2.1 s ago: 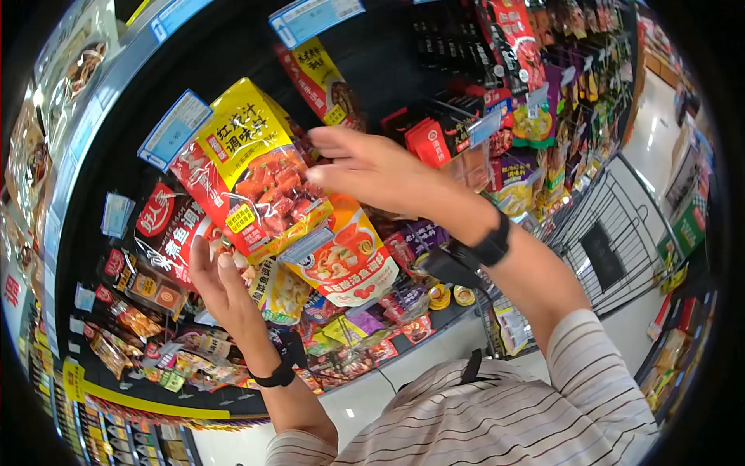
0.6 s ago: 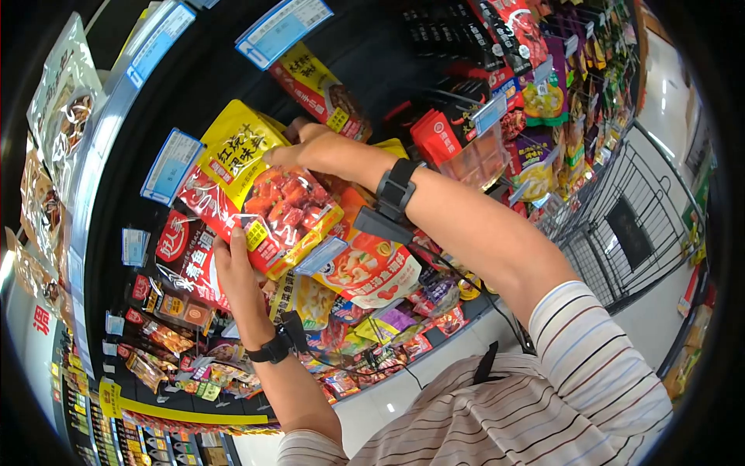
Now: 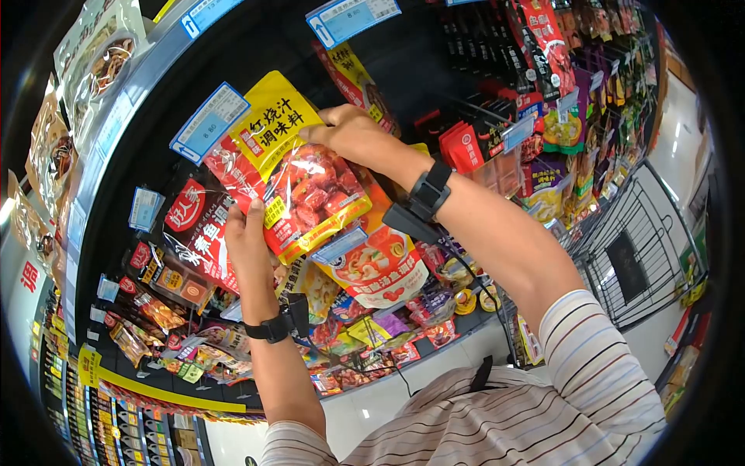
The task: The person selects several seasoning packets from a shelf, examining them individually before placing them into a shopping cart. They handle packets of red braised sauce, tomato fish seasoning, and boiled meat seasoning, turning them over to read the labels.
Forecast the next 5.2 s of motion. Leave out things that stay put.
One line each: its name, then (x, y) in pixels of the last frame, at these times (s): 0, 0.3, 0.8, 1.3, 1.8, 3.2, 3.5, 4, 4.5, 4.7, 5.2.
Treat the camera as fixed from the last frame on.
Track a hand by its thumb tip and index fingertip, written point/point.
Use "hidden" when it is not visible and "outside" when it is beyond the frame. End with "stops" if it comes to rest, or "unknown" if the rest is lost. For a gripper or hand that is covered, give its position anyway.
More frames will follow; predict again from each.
bunch of yellow-red braised sauce packets: (289, 169) (291, 170) (285, 175) (289, 180) (305, 197) (605, 272) (582, 286) (553, 289) (541, 301) stops
left hand: (254, 203)/(259, 203) (248, 200)/(255, 193) (236, 215)/(242, 201) (229, 221)/(244, 203) (235, 239)/(254, 215) (478, 308)/(481, 309) (481, 312)/(481, 316) (478, 325)/(474, 331) (476, 322)/(473, 329) (470, 325)/(467, 330) (327, 251)/(328, 240)
right hand: (302, 132)/(308, 130) (307, 130)/(311, 132) (303, 127)/(305, 136) (295, 122)/(294, 129) (308, 129)/(309, 141) (621, 266)/(619, 268) (591, 284)/(593, 285) (549, 309)/(552, 310) (540, 323)/(541, 322) (542, 323)/(543, 322) (547, 282)/(544, 283)

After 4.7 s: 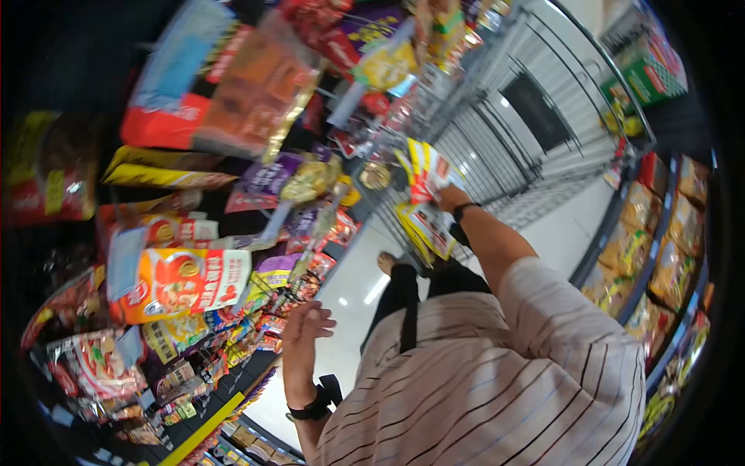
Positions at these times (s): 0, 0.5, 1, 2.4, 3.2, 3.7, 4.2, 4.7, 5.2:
yellow-red braised sauce packet: hidden (45, 338) (31, 310) (49, 250) stops
left hand: (313, 311)/(320, 305) (122, 394)/(115, 377) unknown
right hand: (440, 202)/(441, 198) (416, 180)/(413, 180) (399, 235)/(397, 234) (355, 284)/(359, 279) (349, 293)/(352, 289) (353, 293)/(356, 289) (343, 291)/(345, 286) (213, 289)/(206, 256) (157, 269)/(164, 246)

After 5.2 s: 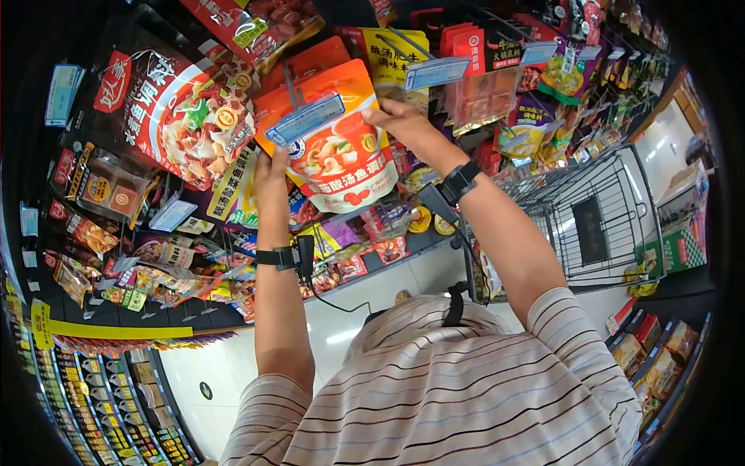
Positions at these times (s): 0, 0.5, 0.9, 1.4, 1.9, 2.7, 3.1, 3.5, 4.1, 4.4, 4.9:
orange tomato fish seasoning packet: (328, 140) (334, 147) (343, 161) (356, 181) (392, 210) (584, 240) (575, 244) (558, 258) (552, 268) stops
left hand: (280, 145)/(280, 139) (277, 147)/(286, 148) (278, 151)/(285, 143) (278, 178)/(289, 169) (313, 205)/(322, 191) (539, 207)/(534, 209) (509, 212)/(507, 204) (457, 248)/(453, 247) (439, 244)/(436, 240) (404, 220)/(403, 218) (276, 129)/(266, 125)
right hand: (365, 113)/(365, 111) (368, 110)/(364, 112) (373, 114)/(361, 116) (390, 138)/(375, 137) (430, 181)/(414, 176) (586, 237)/(586, 225) (575, 240)/(574, 240) (561, 256)/(565, 255) (559, 268)/(562, 258) (559, 271)/(567, 265) (571, 259)/(579, 261)

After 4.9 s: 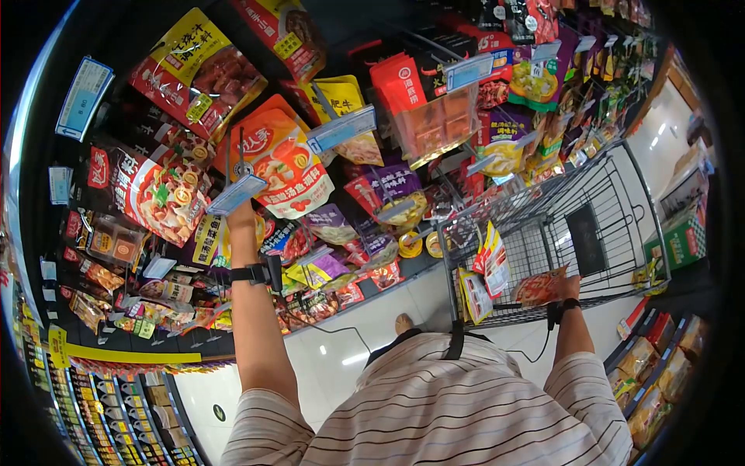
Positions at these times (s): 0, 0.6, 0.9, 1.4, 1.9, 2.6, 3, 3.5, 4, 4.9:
orange tomato fish seasoning packet: (277, 158) (273, 163) (275, 178) (269, 204) (283, 231) (330, 263) (353, 254) (355, 247) (351, 245) (370, 256)
orange tomato fish seasoning packet: hidden hidden hidden (225, 135) (225, 135) (267, 151) (263, 160) (260, 179) (254, 215) (318, 253)
left hand: (245, 182)/(238, 178) (243, 188)/(248, 188) (233, 187)/(239, 186) (225, 205)/(233, 198) (237, 233)/(251, 223) (241, 174)/(247, 172) (239, 179)/(250, 182) (236, 185)/(245, 181) (237, 216)/(247, 207) (277, 257)/(283, 242)
right hand: (562, 275)/(572, 276) (426, 229)/(424, 224) (337, 184)/(342, 165) (294, 200)/(294, 202) (308, 220)/(304, 223) (357, 254)/(357, 256) (384, 247)/(379, 247) (391, 237)/(381, 236) (394, 229)/(382, 231) (409, 243)/(393, 238)

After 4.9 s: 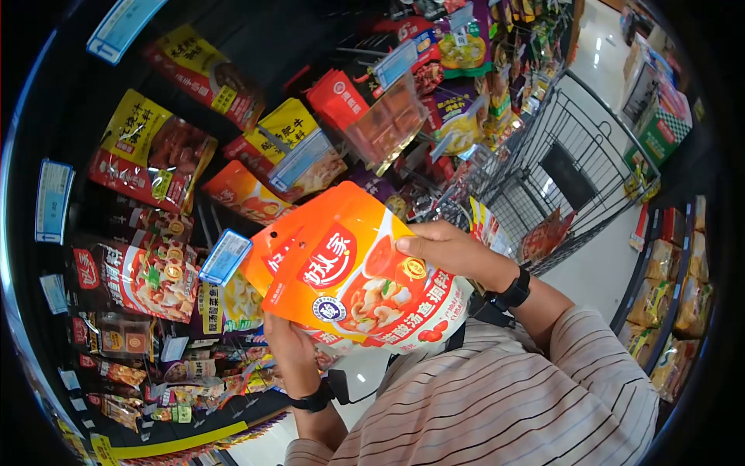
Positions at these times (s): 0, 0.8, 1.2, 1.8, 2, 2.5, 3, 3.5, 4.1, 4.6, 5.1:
orange tomato fish seasoning packet: (367, 268) (520, 196) (538, 161) (531, 184) (532, 203) (545, 201) stops
orange tomato fish seasoning packet: (314, 280) (524, 197) (536, 161) (527, 185) (526, 204) stops
left hand: (280, 302)/(281, 286) (397, 231)/(405, 224) (396, 271)/(398, 268) (407, 302)/(412, 305) (410, 308)/(415, 310) (416, 303)/(420, 305) (266, 268)/(269, 264) (222, 203)/(220, 200) (221, 208)/(219, 203) (227, 217)/(223, 216) (257, 220)/(250, 215)
right hand: (399, 242)/(382, 245) (548, 181)/(540, 185) (558, 158)/(556, 161) (538, 189)/(536, 191) (530, 215)/(530, 218) (527, 223)/(527, 227) (514, 223)/(511, 226) (406, 241)/(403, 239) (280, 222)/(283, 199) (269, 200)/(276, 178) (264, 203)/(268, 183)

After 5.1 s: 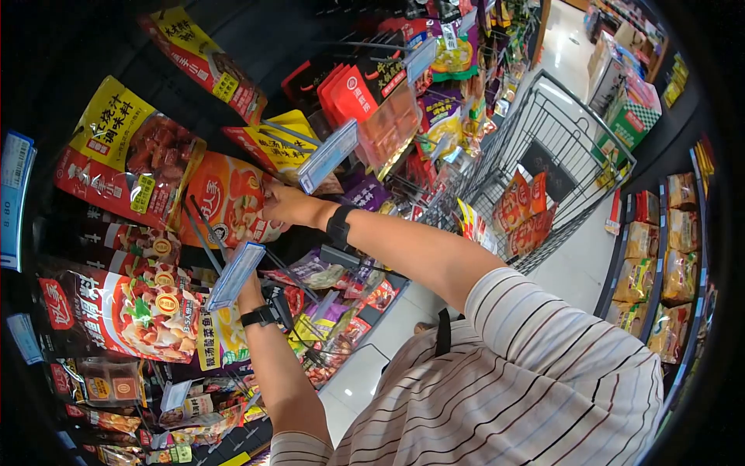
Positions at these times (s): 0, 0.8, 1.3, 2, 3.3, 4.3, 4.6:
orange tomato fish seasoning packet: (233, 200) (229, 217) stops
yellow-red boiled meat seasoning packet: (477, 271) (477, 271) (477, 271) (477, 271) (468, 267) (484, 256) (486, 247)
left hand: (248, 235)/(238, 230) (239, 239)/(236, 238) (262, 267)/(257, 262) (443, 279)/(439, 281) (425, 302)/(423, 306) (441, 288)/(437, 289) (476, 259)/(449, 240)
right hand: (260, 214)/(260, 192) (359, 266)/(352, 264) (455, 248)/(446, 252) (524, 242)/(520, 248) (475, 287)/(479, 283) (502, 261)/(502, 257) (529, 237)/(517, 231)

